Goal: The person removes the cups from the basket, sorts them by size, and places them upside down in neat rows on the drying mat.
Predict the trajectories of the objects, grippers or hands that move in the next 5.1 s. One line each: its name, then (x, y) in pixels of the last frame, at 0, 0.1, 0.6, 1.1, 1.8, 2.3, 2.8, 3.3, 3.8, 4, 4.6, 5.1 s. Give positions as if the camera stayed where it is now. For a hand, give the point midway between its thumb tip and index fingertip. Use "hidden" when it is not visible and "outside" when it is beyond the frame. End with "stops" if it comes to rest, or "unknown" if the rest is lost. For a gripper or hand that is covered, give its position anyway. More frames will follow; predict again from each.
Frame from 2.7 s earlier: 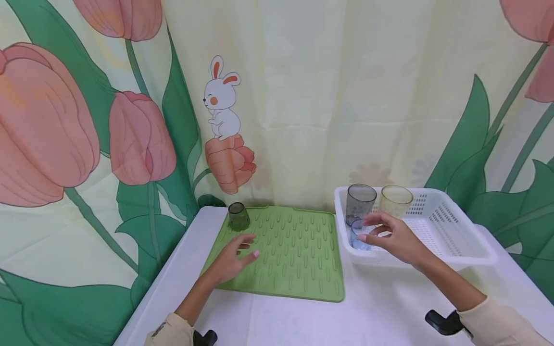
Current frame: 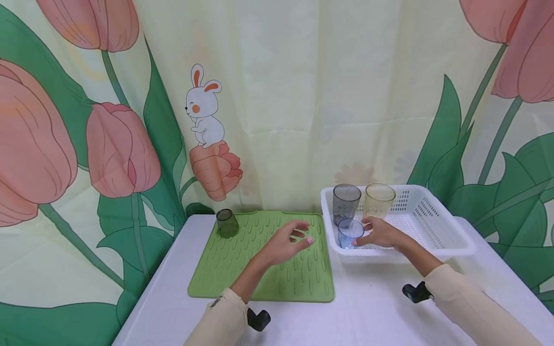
small clear blue cup: (350, 235) (350, 235) (349, 235) (349, 234) (351, 232) (353, 219) (346, 227) (338, 243) (334, 249) (332, 250) (330, 255) (328, 255)
left hand: (315, 232) (317, 233) (324, 230) (325, 230) (325, 230) (323, 226) (324, 225) (333, 236) (333, 245) (333, 247) stops
right hand: (360, 235) (360, 236) (357, 235) (356, 234) (356, 230) (360, 217) (353, 225) (345, 241) (340, 247) (339, 249) stops

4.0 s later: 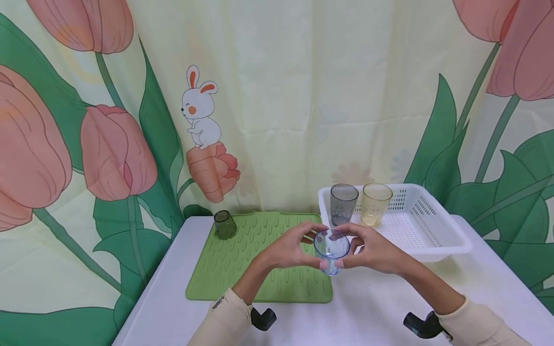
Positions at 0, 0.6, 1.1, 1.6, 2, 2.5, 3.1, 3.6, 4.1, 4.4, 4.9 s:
right hand: (337, 249) (335, 252) (335, 252) (338, 258) (332, 266) (325, 269) (327, 268) (331, 267) (336, 264) (339, 263) (344, 257)

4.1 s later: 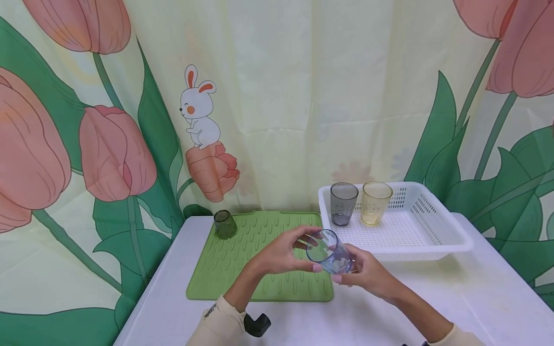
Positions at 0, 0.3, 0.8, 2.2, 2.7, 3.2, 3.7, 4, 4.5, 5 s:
small clear blue cup: (330, 252) (331, 251) (334, 249) (333, 246) (329, 246) (327, 245) (323, 245) (321, 244) (320, 244) (317, 245)
left hand: (325, 250) (326, 250) (324, 249) (320, 249) (318, 249) (316, 249) (311, 248) (307, 248) (297, 250) (281, 253)
right hand: (336, 263) (339, 262) (344, 256) (345, 244) (342, 244) (341, 243) (338, 240) (336, 239) (333, 240) (328, 242)

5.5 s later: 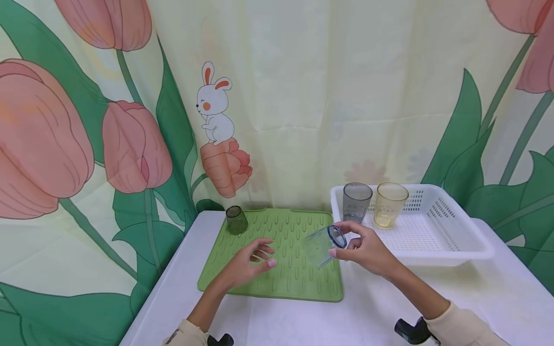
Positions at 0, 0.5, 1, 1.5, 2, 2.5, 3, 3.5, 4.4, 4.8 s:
small clear blue cup: (324, 245) (320, 243) (316, 242) (312, 240) (306, 239) (292, 231) (282, 227) (279, 223) (272, 218) (270, 217)
left hand: (277, 253) (264, 259) (251, 262) (238, 265) (227, 269) (222, 274) (216, 278) (214, 281) (210, 283) (210, 284)
right hand: (335, 242) (331, 241) (326, 238) (321, 236) (313, 234) (299, 224) (288, 220) (283, 216) (277, 212) (274, 210)

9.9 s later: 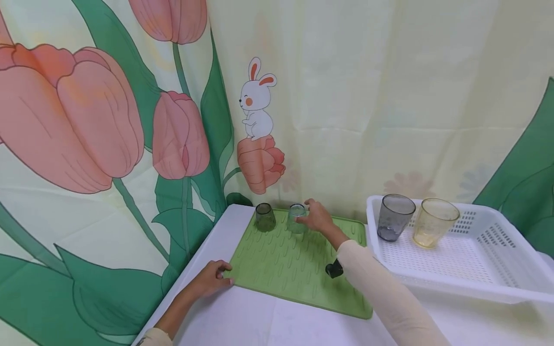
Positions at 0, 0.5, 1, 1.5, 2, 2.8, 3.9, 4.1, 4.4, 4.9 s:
left hand: (233, 277) (233, 278) (234, 278) (240, 268) (262, 256) (296, 242) (334, 235) (341, 235) (350, 234) (369, 234)
right hand: (303, 211) (309, 211) (318, 213) (337, 215) (361, 223) (399, 238) (451, 227) (456, 224) (456, 220) (449, 217)

